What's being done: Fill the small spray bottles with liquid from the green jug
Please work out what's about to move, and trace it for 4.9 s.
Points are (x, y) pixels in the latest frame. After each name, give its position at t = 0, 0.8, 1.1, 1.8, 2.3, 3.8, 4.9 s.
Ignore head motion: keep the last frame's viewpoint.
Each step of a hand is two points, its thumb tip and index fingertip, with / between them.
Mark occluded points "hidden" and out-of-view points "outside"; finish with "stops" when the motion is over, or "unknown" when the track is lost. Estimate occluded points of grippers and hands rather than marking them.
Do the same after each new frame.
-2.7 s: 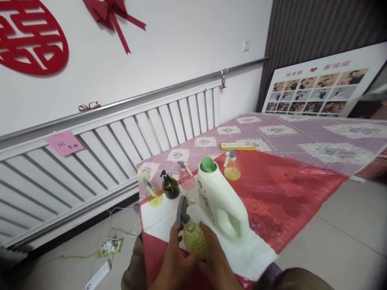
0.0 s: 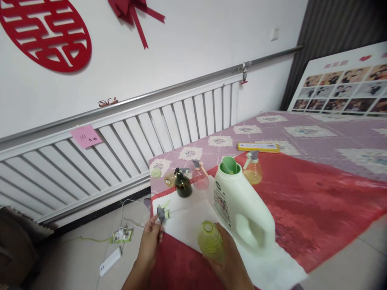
large pale green detergent jug: (242, 206) (242, 206) (242, 206) (240, 206) (240, 208) (227, 211) (264, 230)
yellow-green ribbed spray bottle: (210, 241) (205, 232) (206, 233) (201, 224) (197, 224) (190, 227) (197, 222)
left hand: (162, 219)/(158, 215) (206, 251)/(195, 215) (205, 250)/(195, 218) (200, 239)/(189, 213) (200, 239)/(184, 212) (173, 216)/(172, 204) (197, 237)/(185, 212)
right hand: (208, 250)/(217, 224) (248, 257)/(256, 235) (266, 224)/(279, 211) (248, 214)/(253, 207) (249, 218)/(255, 211) (259, 215)/(263, 222) (267, 207)/(273, 207)

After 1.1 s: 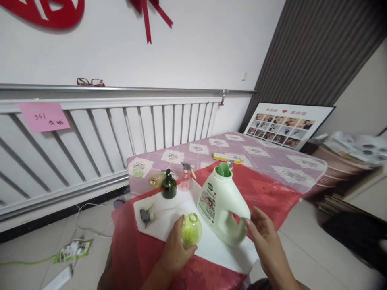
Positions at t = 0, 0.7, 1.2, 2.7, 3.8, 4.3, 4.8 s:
large pale green detergent jug: (221, 206) (221, 204) (222, 206) (224, 208) (249, 221) (252, 228) (256, 237)
yellow-green ribbed spray bottle: (191, 230) (187, 222) (184, 223) (185, 225) (183, 221) stops
left hand: (191, 246)/(181, 217) (185, 237)/(175, 213) (186, 237)/(172, 212) (169, 215)/(166, 204) (183, 235)/(173, 212) stops
right hand: (246, 217)/(251, 206) (230, 210)/(232, 204) (232, 213)/(233, 208) (251, 209)/(250, 214) (252, 203)/(252, 203) unknown

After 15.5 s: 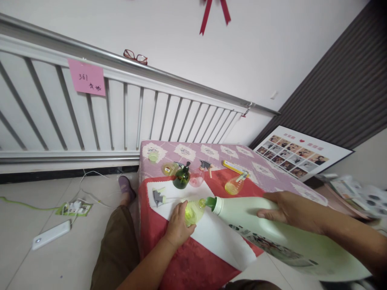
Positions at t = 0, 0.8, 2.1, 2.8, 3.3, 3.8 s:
large pale green detergent jug: (279, 235) (279, 235) (279, 235) (279, 235) (265, 230) (237, 204)
right hand: (255, 211)/(265, 213) (256, 211)/(268, 214) (256, 211)/(268, 214) (255, 210)/(265, 212) (261, 210)/(261, 215) (249, 211)/(250, 217)

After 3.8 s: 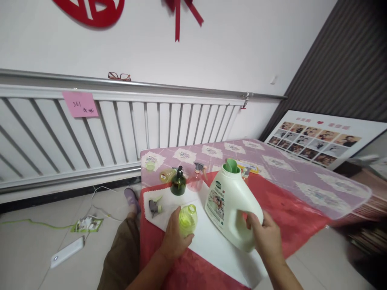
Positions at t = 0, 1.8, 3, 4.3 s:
grey trigger spray head with green collar and tube: (155, 207) (144, 201) (188, 181) (194, 199)
left hand: (189, 235)/(179, 208) (147, 206)/(149, 198) (187, 200)/(192, 204) (183, 218)/(181, 203)

